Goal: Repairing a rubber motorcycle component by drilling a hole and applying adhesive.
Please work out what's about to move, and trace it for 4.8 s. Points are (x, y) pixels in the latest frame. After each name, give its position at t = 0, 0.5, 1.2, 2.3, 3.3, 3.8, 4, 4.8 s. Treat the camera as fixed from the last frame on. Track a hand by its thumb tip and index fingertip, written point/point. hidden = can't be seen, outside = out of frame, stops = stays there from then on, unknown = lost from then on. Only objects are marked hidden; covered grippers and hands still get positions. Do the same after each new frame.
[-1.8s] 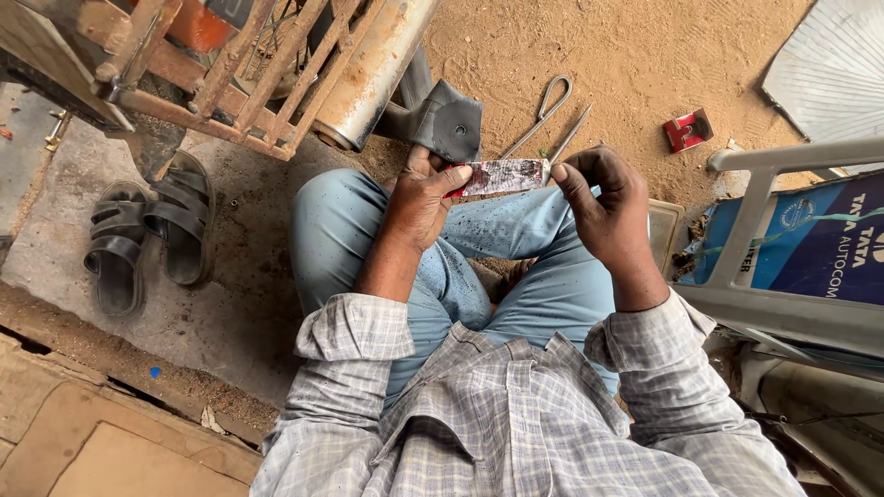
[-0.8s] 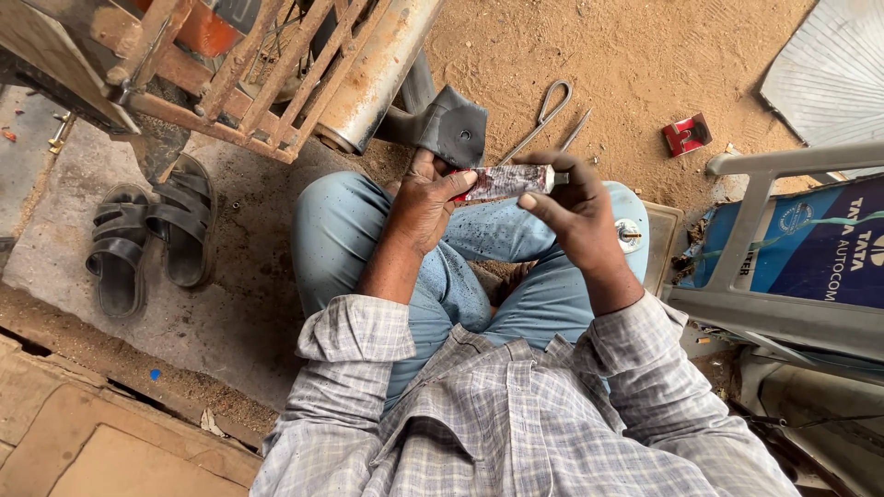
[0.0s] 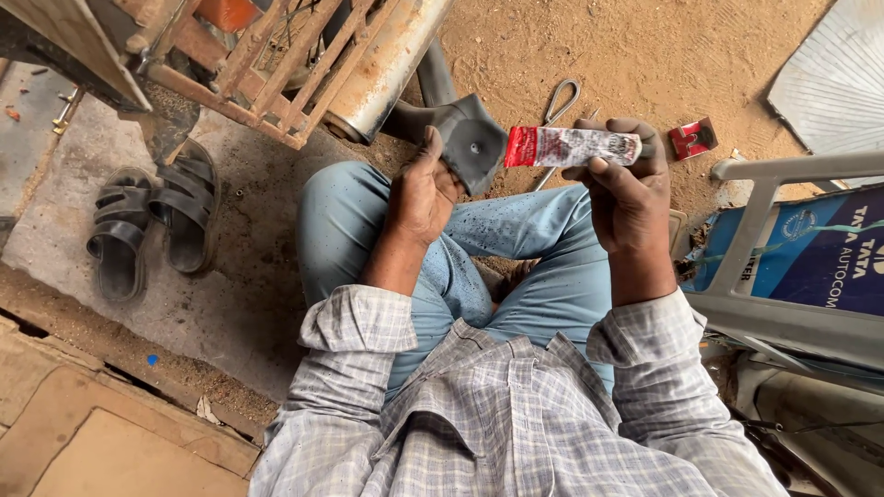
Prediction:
silver and red adhesive tube: (573, 148) (539, 152) (550, 149) (543, 153) (550, 193) (520, 201) (519, 206) (506, 209)
left hand: (423, 128)/(457, 117) (448, 138)/(478, 126) (449, 136)/(481, 126) (449, 137)/(481, 126) (450, 142)/(485, 129) (451, 144)/(487, 133) stops
right hand: (601, 159)/(621, 120) (554, 165)/(574, 124) (563, 161)/(582, 121) (555, 167)/(572, 129) (536, 191)/(538, 168) (512, 205)/(499, 149) (512, 212)/(501, 155) (499, 214)/(492, 153)

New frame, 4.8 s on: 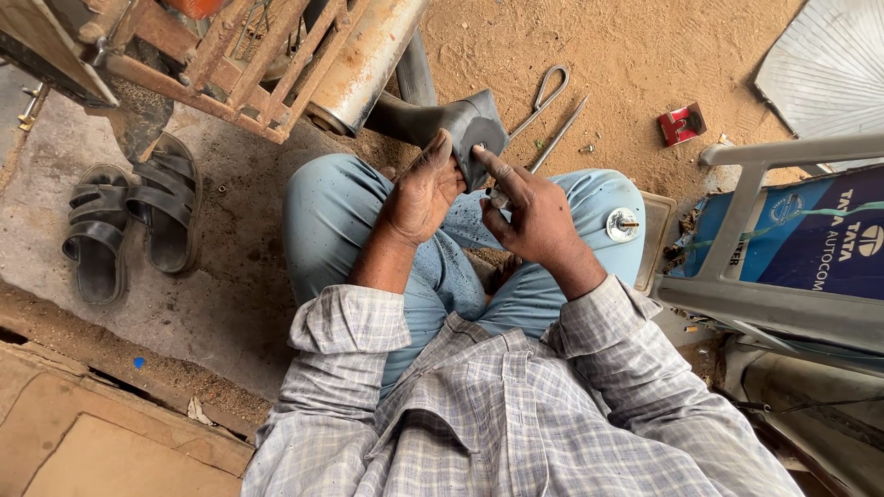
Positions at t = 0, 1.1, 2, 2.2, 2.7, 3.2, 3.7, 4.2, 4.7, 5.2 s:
silver and red adhesive tube: (497, 202) (508, 189) (510, 194) (510, 198) (509, 202) (503, 207) (507, 201) (521, 192) (537, 203) (542, 199)
left hand: (437, 135)/(477, 127) (434, 136)/(479, 127) (430, 132)/(475, 119) (431, 131)/(476, 118) (429, 129)/(478, 120) (426, 126)/(473, 117) (419, 123)/(471, 116) (429, 130)/(468, 113) (429, 126)/(474, 116) (446, 133)/(471, 122)
right hand: (490, 207)/(482, 145) (504, 194)/(493, 133) (500, 197)/(493, 141) (500, 202)/(494, 142) (501, 205)/(494, 146) (493, 213)/(483, 155) (499, 209)/(490, 145) (497, 197)/(502, 165) (548, 145)/(533, 136) (519, 175)/(527, 169)

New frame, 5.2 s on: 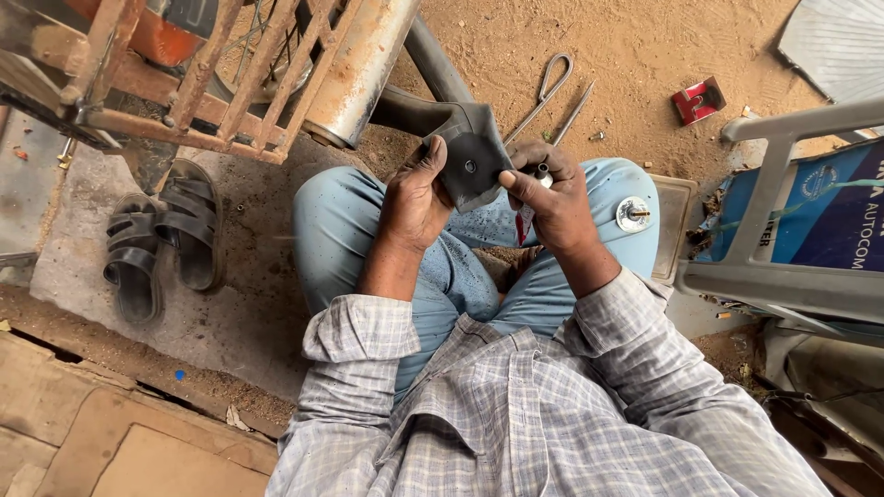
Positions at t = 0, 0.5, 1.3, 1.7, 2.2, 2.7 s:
silver and red adhesive tube: (532, 200) (529, 202) (523, 209) (518, 205) (544, 207) (700, 222)
black rubber inner tube: (459, 144) (457, 147) (471, 142) (468, 142) (472, 140) (460, 126)
left hand: (431, 140)/(457, 127) (430, 139)/(458, 124) (463, 150)/(481, 160) (461, 152)/(482, 147) (453, 151)/(473, 137) (446, 144)/(463, 126)
right hand: (507, 177)/(515, 170) (503, 188)/(507, 177) (520, 150)/(519, 151) (508, 146)/(509, 153) (533, 146)/(530, 149) (681, 162)/(688, 143)

